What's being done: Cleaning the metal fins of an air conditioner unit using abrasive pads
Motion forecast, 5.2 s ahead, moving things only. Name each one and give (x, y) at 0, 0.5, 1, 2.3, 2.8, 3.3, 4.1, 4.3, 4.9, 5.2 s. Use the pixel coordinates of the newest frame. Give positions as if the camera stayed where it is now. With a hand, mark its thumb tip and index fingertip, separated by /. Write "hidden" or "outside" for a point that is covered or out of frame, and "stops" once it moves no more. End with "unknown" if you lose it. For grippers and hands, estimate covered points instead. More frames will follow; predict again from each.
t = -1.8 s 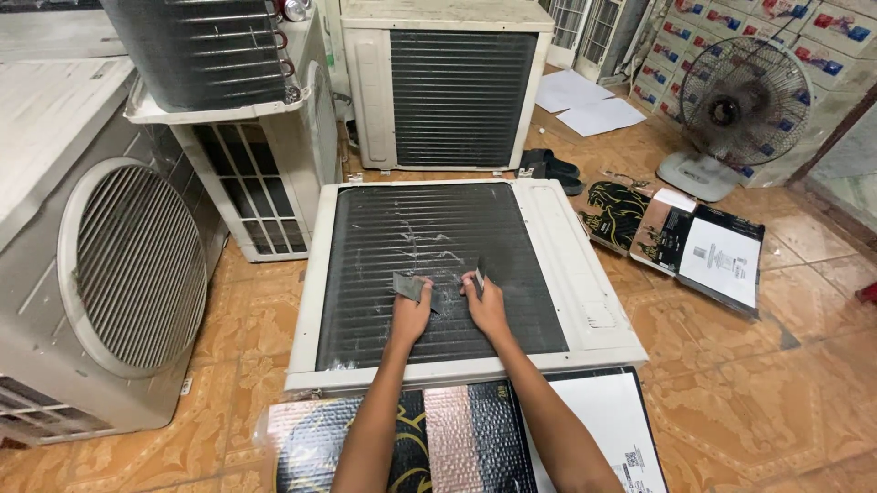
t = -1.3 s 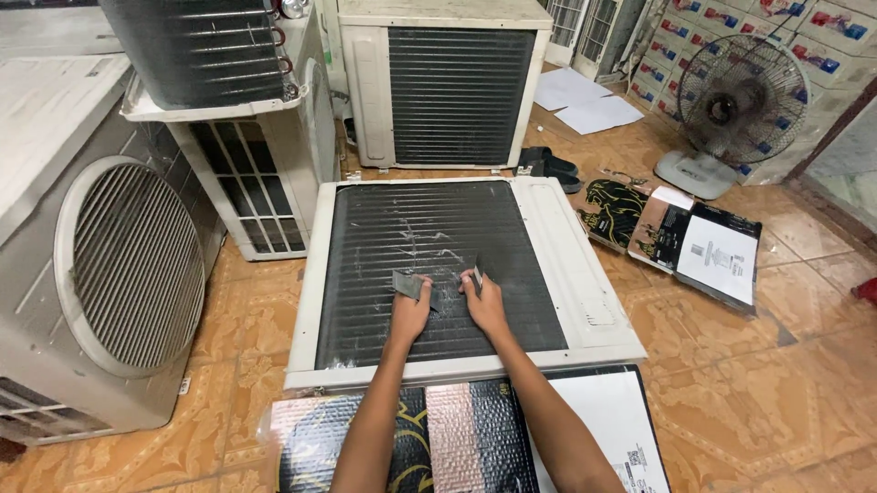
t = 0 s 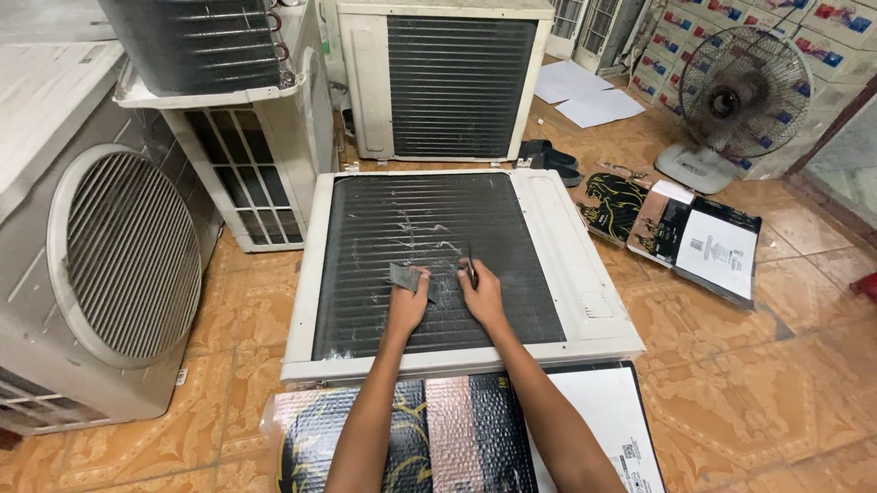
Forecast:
left hand: (423, 276)/(429, 275) (429, 283)/(431, 277) (429, 281)/(429, 274) (424, 281)/(424, 272) (424, 278)/(426, 276) (425, 274)/(416, 256) (436, 266)/(435, 274) (429, 270)/(432, 266) (425, 274)/(429, 273) (430, 273)/(432, 276)

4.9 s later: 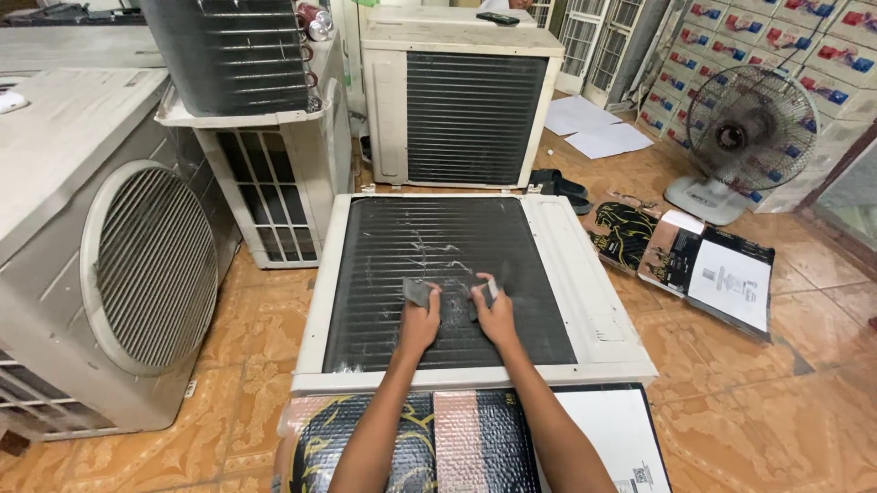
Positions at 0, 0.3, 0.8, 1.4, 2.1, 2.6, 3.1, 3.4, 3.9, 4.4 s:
left hand: (436, 293)/(440, 293) (441, 293)/(442, 296) (448, 296)/(448, 293) (450, 295)/(448, 292) (454, 300)/(453, 296) (452, 298)/(450, 295) (443, 297)/(446, 296) stops
right hand: (473, 293)/(476, 279) (465, 300)/(468, 284) (481, 286)/(472, 280) (470, 290)/(465, 285) (487, 286)/(493, 262) (476, 289)/(474, 272) (468, 298)/(471, 281) (472, 292)/(472, 282) (475, 288)/(470, 281) (478, 291)/(474, 289)

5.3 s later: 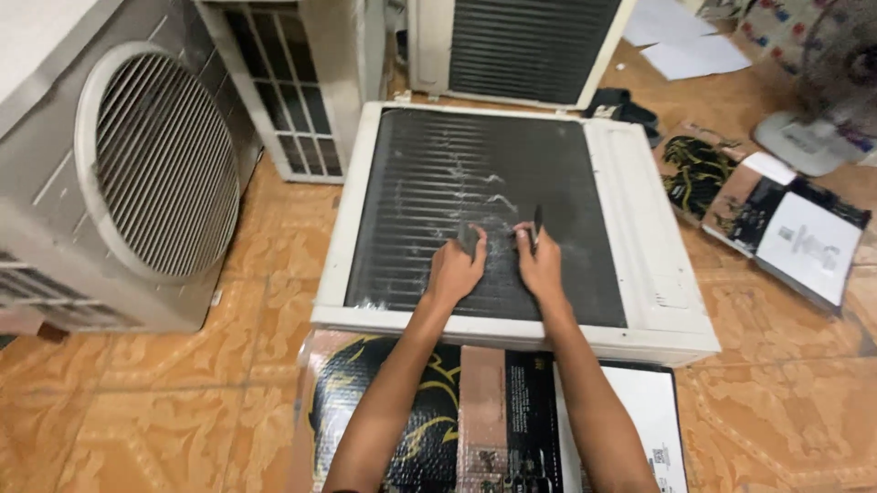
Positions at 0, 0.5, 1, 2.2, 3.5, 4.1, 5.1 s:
light gray flat abrasive strip: (467, 241) (456, 240) (447, 237) (424, 256) (419, 255) (422, 254) (427, 253)
dark gray abrasive strip with white band: (534, 231) (525, 233) (538, 238) (554, 243) (496, 251) (496, 250) (486, 256)
left hand: (481, 233)/(478, 247) (471, 236)/(472, 251) (468, 242)/(470, 239) (449, 255)/(454, 252) (452, 252)/(446, 245) (456, 252)/(447, 247) (454, 247)/(454, 244)
right hand: (521, 234)/(514, 231) (513, 236)/(507, 233) (521, 232)/(515, 230) (561, 226)/(550, 221) (481, 249)/(495, 235) (480, 248)/(491, 234) (473, 255)/(471, 243)

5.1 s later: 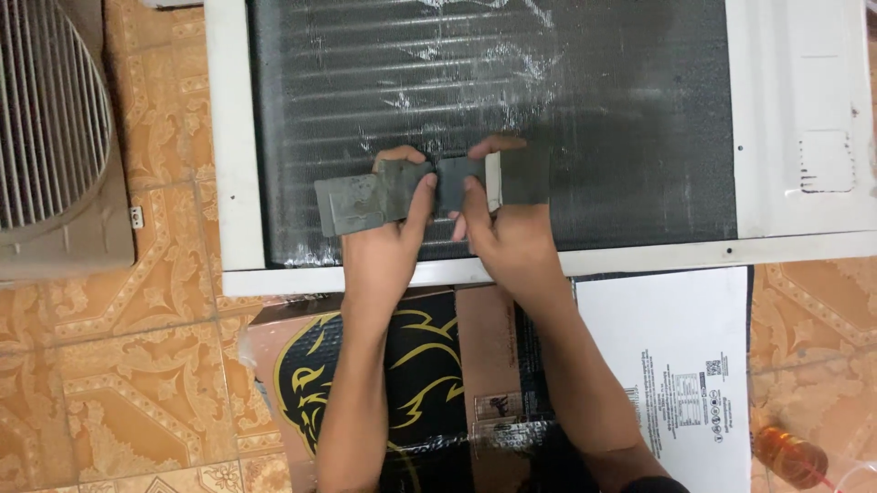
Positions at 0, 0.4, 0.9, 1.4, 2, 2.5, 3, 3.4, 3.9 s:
light gray flat abrasive strip: (375, 197) (316, 190) (362, 190) (372, 192) (373, 190) (374, 191) (340, 188) (368, 190) (374, 188)
dark gray abrasive strip with white band: (493, 181) (543, 167) (507, 179) (487, 193) (491, 192) (485, 199) (525, 184) (493, 189) (484, 193)
left hand: (428, 175)/(426, 164) (381, 163)/(382, 143) (417, 174)/(421, 160) (422, 176)/(423, 163) (423, 179)/(421, 164) (421, 178)/(421, 165) (398, 167)/(402, 154) (418, 176)/(417, 159) (428, 179)/(422, 162)
right hand: (467, 180)/(462, 156) (505, 170)/(517, 138) (474, 178)/(482, 147) (468, 187)/(465, 162) (471, 193)/(471, 164) (461, 202)/(467, 177) (497, 181)/(509, 154) (470, 187)/(474, 161) (460, 192)/(474, 165)

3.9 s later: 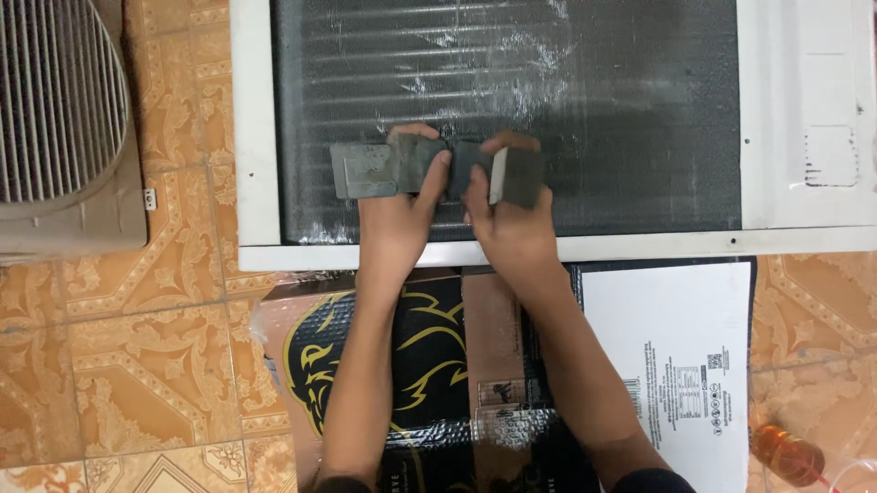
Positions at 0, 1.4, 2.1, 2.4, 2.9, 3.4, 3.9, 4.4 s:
light gray flat abrasive strip: (392, 167) (395, 175) (383, 174) (392, 174) (396, 176) (396, 176) (335, 176) (388, 169)
dark gray abrasive strip with white band: (499, 175) (497, 182) (526, 176) (518, 174) (510, 176) (508, 180) (583, 180) (527, 170)
left hand: (446, 160)/(439, 143) (443, 161)/(443, 146) (439, 162)/(438, 143) (445, 164)/(442, 146) (442, 161)/(444, 149) (441, 160)/(444, 148) (393, 151)/(395, 130) (444, 165)/(441, 146)
right hand: (476, 175)/(491, 147) (483, 169)/(476, 156) (503, 165)/(507, 151) (499, 164)/(495, 148) (488, 176)/(494, 153) (487, 178)/(491, 150) (543, 161)/(536, 139) (502, 161)/(507, 140)

